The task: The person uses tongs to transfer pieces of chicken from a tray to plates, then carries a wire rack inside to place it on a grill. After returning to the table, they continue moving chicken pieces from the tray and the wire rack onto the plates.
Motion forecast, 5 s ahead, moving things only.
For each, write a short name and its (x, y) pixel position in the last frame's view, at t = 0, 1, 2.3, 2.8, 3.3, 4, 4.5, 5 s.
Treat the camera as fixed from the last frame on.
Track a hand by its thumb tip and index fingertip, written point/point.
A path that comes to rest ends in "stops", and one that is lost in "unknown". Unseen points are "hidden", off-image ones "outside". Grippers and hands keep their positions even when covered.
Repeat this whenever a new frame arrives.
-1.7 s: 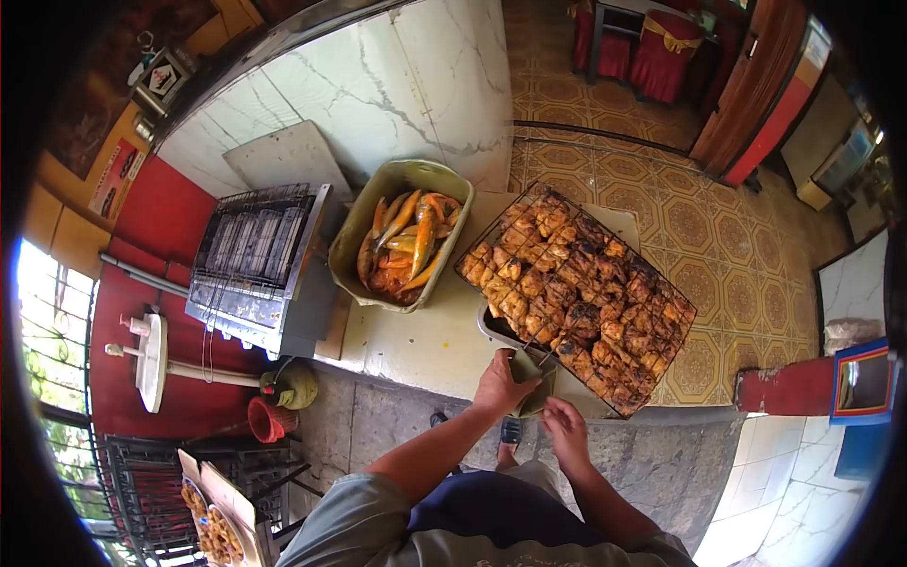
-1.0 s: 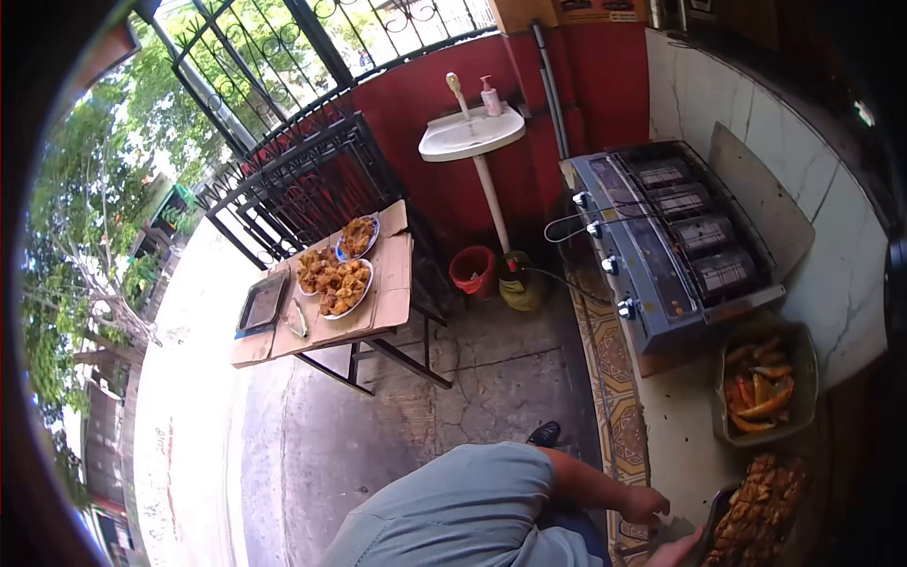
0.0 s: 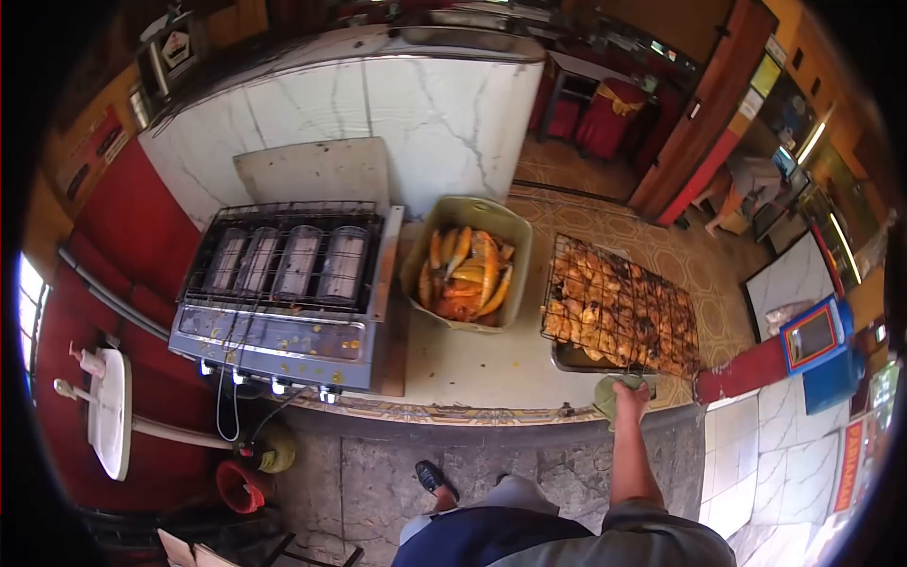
wire grill basket of chicken: (621, 308) (460, 469) hidden hidden hidden hidden hidden hidden
green cloth: (612, 397) hidden hidden hidden hidden hidden outside outside
left hand: (378, 554)/(381, 556) outside outside unknown
right hand: (617, 381)/(628, 376) (613, 523)/(635, 478) unknown

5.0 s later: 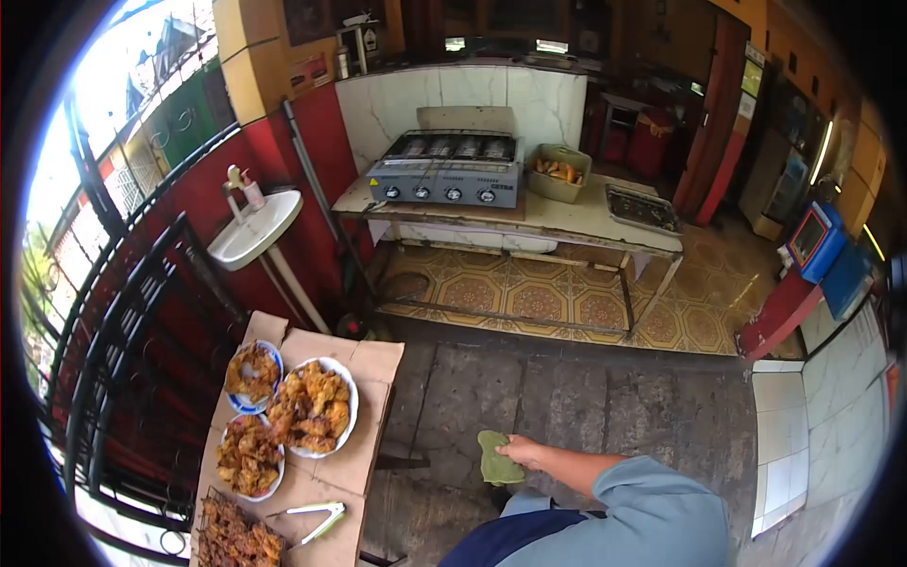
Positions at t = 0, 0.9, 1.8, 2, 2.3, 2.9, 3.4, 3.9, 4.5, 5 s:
wire grill basket of chicken: (238, 539) (238, 539) (238, 539) (238, 539) outside outside outside outside outside outside
green cloth: (497, 459) (600, 207) hidden hidden hidden hidden hidden hidden hidden hidden
left hand: (382, 557)/(384, 556) (450, 526)/(449, 530) outside outside outside outside outside outside stops
right hand: (499, 441)/(496, 438) (592, 231)/(590, 217) outside outside outside outside outside outside outside outside

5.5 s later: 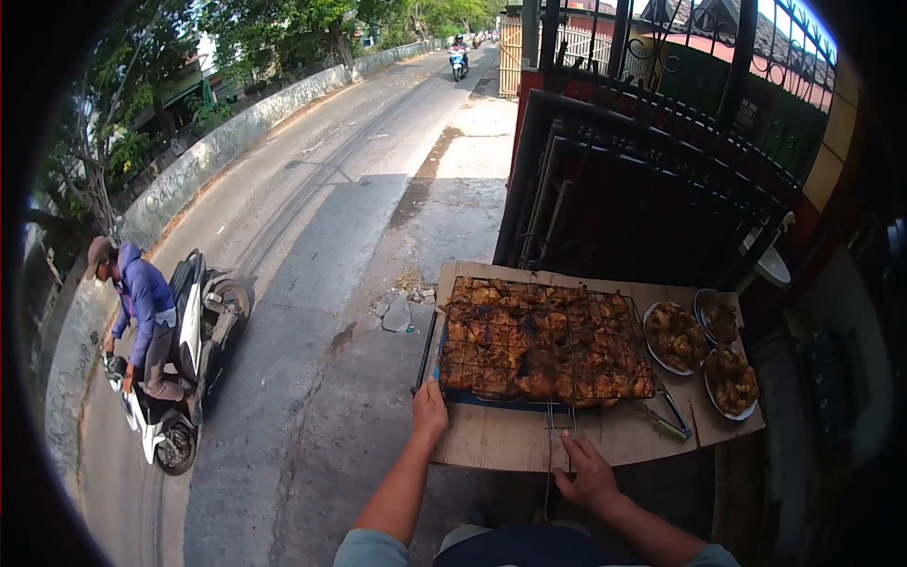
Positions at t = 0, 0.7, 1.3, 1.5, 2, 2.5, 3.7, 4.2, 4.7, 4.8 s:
wire grill basket of chicken: (543, 342) (570, 347) (564, 344) (563, 343) (553, 344) (549, 347) (556, 349) (577, 346) (556, 354) (554, 351)
left hand: (433, 378)/(439, 392) (427, 386)/(417, 379) (555, 428)/(536, 415) (561, 422)/(546, 417) (566, 415)/(554, 423) (564, 418)/(553, 424) (584, 380)/(579, 391) (618, 311)/(606, 320) (620, 273)/(607, 282) (619, 249)/(608, 258)
right hand: (560, 471)/(567, 434) (655, 416)/(658, 404) (655, 389)/(654, 399) (657, 389)/(657, 397) (654, 390)/(652, 398) (655, 389)/(653, 397) (680, 409)/(672, 402) (689, 404)/(682, 397) (671, 440)/(683, 404) (672, 438)/(683, 401)

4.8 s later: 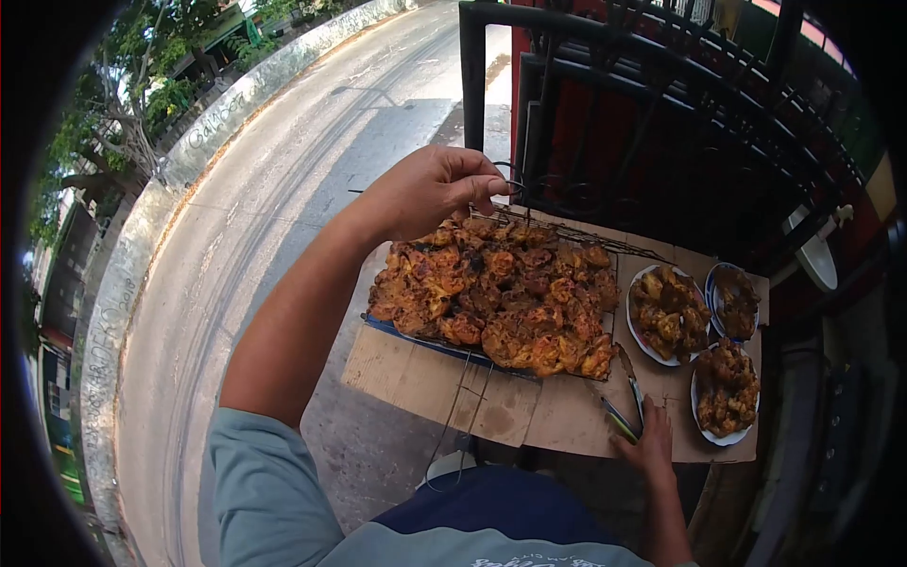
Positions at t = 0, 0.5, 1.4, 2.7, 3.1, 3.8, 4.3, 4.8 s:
metal tongs with green handle: (622, 395) (621, 393) (626, 415) (566, 402) (605, 418) (731, 464) (710, 471) (747, 443)
large grilled chicken piece: (548, 353) (548, 353) (548, 353) (543, 345) (583, 343) (745, 405) (742, 397) (742, 397)
left hand: (501, 182)/(499, 193) (536, 80)/(519, 69) (361, 481)/(344, 473) (383, 459)/(376, 454) (385, 466)/(384, 461) (459, 474)/(451, 464) (444, 472)/(440, 466) (450, 486)/(453, 484)
right hand: (620, 439)/(650, 399) (613, 428)/(649, 393) (645, 432)/(631, 425) (560, 432)/(575, 416) (608, 436)/(608, 421) (733, 474)/(728, 468) (715, 481)/(708, 477) (743, 469)/(762, 450)

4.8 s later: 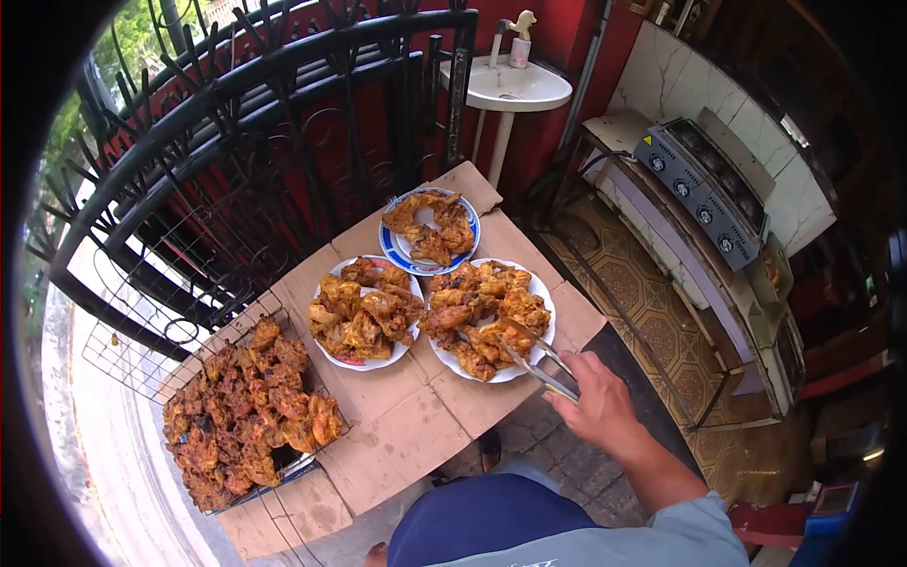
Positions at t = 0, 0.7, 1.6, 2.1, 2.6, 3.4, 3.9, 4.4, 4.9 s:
metal tongs with green handle: (541, 363) (387, 432) (326, 461) (361, 469) (360, 425) (359, 418) (375, 429) (369, 422) (347, 398)
left hand: (396, 553)/(398, 547) (415, 565)/(413, 566) outside/(359, 566) stops
right hand: (558, 396)/(569, 356) (421, 455)/(412, 420) (347, 494)/(341, 445) (369, 485)/(380, 478) (367, 446)/(378, 423) (366, 436)/(373, 410) (381, 448)/(390, 431) (376, 442)/(380, 417) (368, 414)/(367, 383)

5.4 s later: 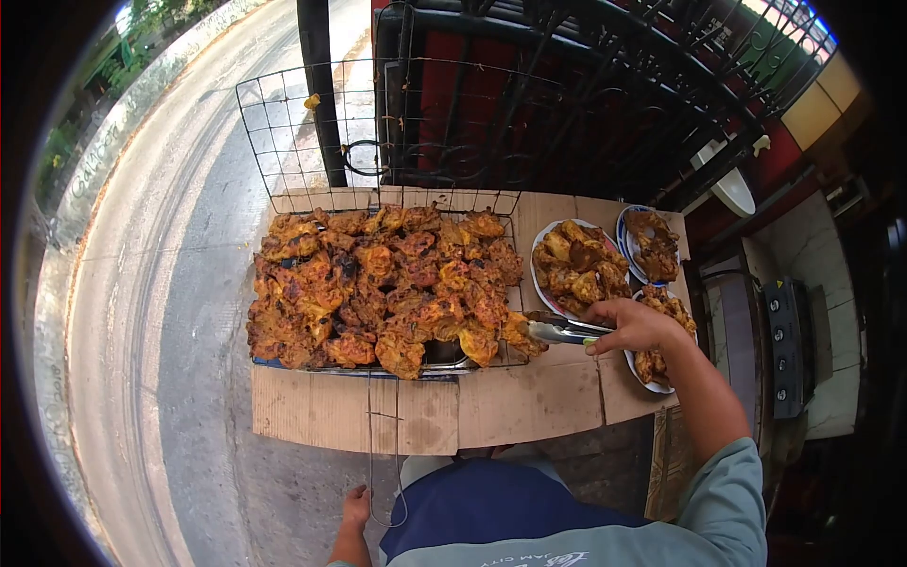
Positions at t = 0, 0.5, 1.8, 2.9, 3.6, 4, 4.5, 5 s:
metal tongs with green handle: (567, 330) (626, 378) (712, 370) (723, 336) (731, 335) (711, 364) stops
large grilled chicken piece: (680, 337) (680, 337) (680, 337) (670, 313) (679, 315) stops
small grilled chicken piece: (522, 333) (590, 336) (701, 343) (687, 364) stops
left hand: (370, 492)/(364, 487) (378, 496)/(371, 487) (493, 484)/(478, 479) (487, 502)/(474, 500) (490, 504)/(476, 504) (489, 491)/(474, 488) (500, 491)/(483, 487) (498, 495)/(483, 492)
right hand: (594, 354)/(587, 326) (642, 399)/(627, 382) (720, 373)/(706, 374) (736, 348)/(721, 338) (741, 348)/(729, 340) (712, 376)/(709, 369) (711, 382)/(711, 369) (723, 370)/(717, 366)

